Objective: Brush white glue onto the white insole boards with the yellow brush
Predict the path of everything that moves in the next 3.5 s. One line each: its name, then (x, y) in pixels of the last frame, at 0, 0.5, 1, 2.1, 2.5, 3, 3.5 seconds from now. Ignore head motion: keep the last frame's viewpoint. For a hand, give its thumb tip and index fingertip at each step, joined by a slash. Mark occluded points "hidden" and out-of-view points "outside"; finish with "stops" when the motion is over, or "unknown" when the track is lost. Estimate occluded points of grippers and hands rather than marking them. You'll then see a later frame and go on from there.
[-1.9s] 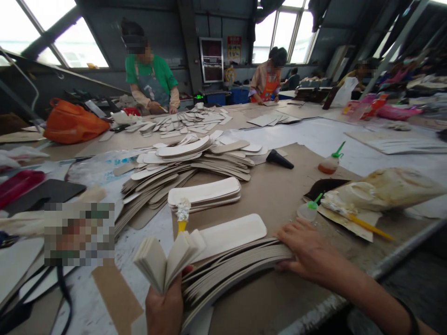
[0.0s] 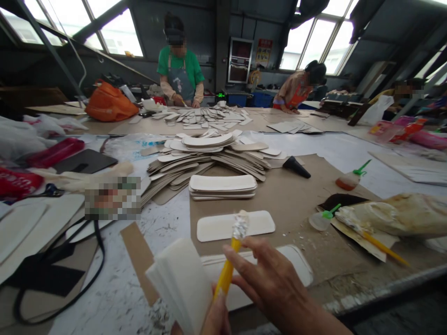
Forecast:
yellow glue brush: (229, 242) (273, 275) (259, 292) (269, 312) (272, 300) (290, 314) (273, 317)
bundle of thin white strips: (160, 264) (160, 285) (178, 291) (174, 295) (174, 294) hidden hidden
right hand: (241, 268)/(232, 250) (269, 265)/(265, 268) (246, 290)/(248, 288) (258, 312)/(253, 309) (264, 297)/(259, 296) (288, 303)/(276, 289) (271, 312)/(263, 314)

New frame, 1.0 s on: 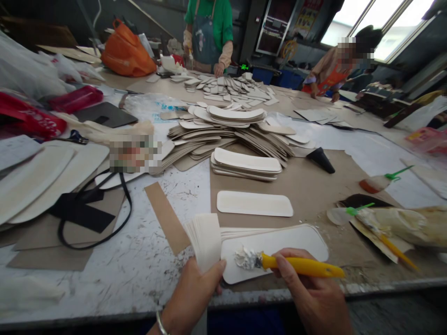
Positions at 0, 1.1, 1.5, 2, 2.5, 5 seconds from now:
yellow glue brush: (290, 265) (305, 284) (304, 274) (321, 289) (305, 288) (289, 258)
left hand: (225, 260)/(221, 282) (225, 262)/(221, 291) (223, 263)/(219, 292) unknown
right hand: (278, 262)/(276, 260) (293, 282)/(286, 279) (296, 271)/(289, 269) (317, 280)/(308, 266) (303, 284)/(294, 284) (274, 265)/(290, 279)

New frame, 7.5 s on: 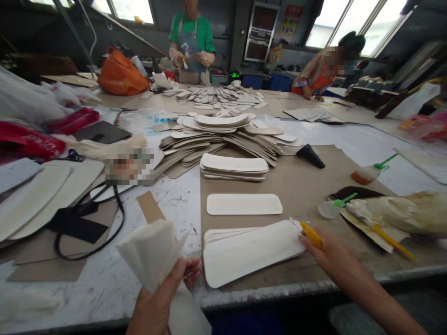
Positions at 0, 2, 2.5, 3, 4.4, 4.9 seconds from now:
yellow glue brush: (311, 235) (332, 239) (324, 241) hidden hidden (344, 246)
bundle of thin white strips: (157, 265) hidden (151, 254) (181, 211) (173, 227) (179, 226)
white insole board: (255, 254) (248, 257) (223, 237) (245, 205) (260, 242) (247, 238)
thin white strip: (255, 251) (246, 256) (223, 236) (245, 206) (259, 241) (246, 237)
right hand: (302, 234)/(303, 233) (308, 239)/(313, 250) (309, 237)/(311, 246) unknown

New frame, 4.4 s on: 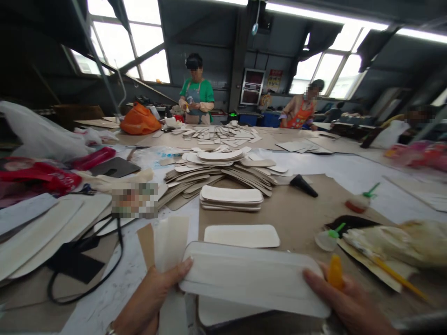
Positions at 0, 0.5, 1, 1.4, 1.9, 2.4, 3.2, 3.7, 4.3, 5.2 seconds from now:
yellow glue brush: hidden (332, 281) (322, 273) (316, 268) (297, 224) (302, 245) (263, 291) (305, 289) (255, 308) (314, 300)
bundle of thin white strips: (171, 261) (176, 260) (178, 258) (176, 252) (183, 235) (177, 274) (183, 288) (182, 281) (178, 288) hidden
white insole board: (253, 278) (242, 274) (242, 269) (241, 264) (245, 236) (242, 244) stops
thin white strip: (253, 277) (242, 273) (242, 269) (241, 263) (245, 235) (242, 243) stops
left hand: (196, 258)/(194, 246) (199, 261)/(192, 255) (200, 260)/(195, 252) (199, 253)/(191, 246) (198, 227)/(196, 236) (200, 283)/(194, 297) (203, 298)/(197, 314) (203, 296)/(197, 314) (201, 299)/(195, 321) unknown

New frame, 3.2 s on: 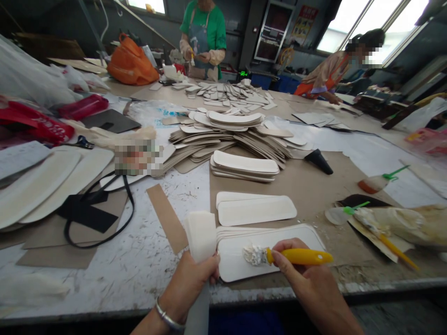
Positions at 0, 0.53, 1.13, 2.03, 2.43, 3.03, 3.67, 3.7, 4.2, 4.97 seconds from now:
yellow glue brush: (286, 256) (331, 259) (282, 272) (343, 269) (290, 279) (304, 264) (336, 257) (326, 259) (316, 266) (278, 272)
bundle of thin white strips: (202, 247) (199, 240) (197, 246) hidden hidden (194, 244) (193, 244) (193, 245) (180, 247) (217, 264)
right hand: (274, 250)/(275, 255) (320, 258)/(314, 251) (272, 272)/(269, 269) (324, 262)/(316, 256) (280, 275)/(275, 273) (296, 260)/(292, 259) (323, 257)/(318, 253) (321, 258)/(315, 255) (297, 260)/(287, 266) (249, 274)/(250, 279)

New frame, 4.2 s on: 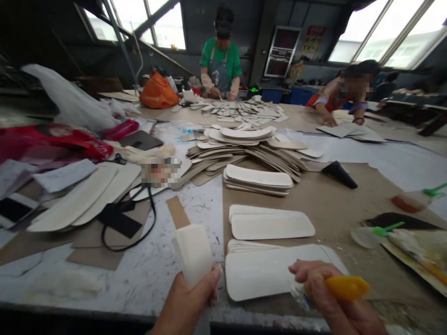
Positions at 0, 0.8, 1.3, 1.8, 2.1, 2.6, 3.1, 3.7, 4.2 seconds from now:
yellow glue brush: (332, 288) (289, 290) (314, 292) (346, 304) (271, 266) (250, 258) (316, 271) (320, 262) (340, 257)
bundle of thin white strips: (193, 258) (229, 276) (232, 277) (226, 321) (197, 275) (204, 260) (204, 257) (208, 257) (210, 258)
thin white strip: hidden (252, 275) (279, 274) (319, 305) (277, 300) (270, 285) (273, 274) stops
left hand: (221, 268)/(216, 280) (269, 302)/(263, 299) (272, 303)/(261, 300) (230, 309)/(224, 305) (224, 270)/(221, 280) (231, 270)/(227, 280) (230, 269)/(223, 277) (232, 270)/(222, 290) (235, 271)/(225, 291)
right hand: (310, 280)/(300, 286) (259, 288)/(260, 295) (284, 273)/(277, 277) (305, 283)/(305, 297) (261, 274)/(268, 286) (247, 266)/(249, 273) (306, 274)/(307, 280) (317, 264)/(320, 267) (332, 254)/(330, 258)

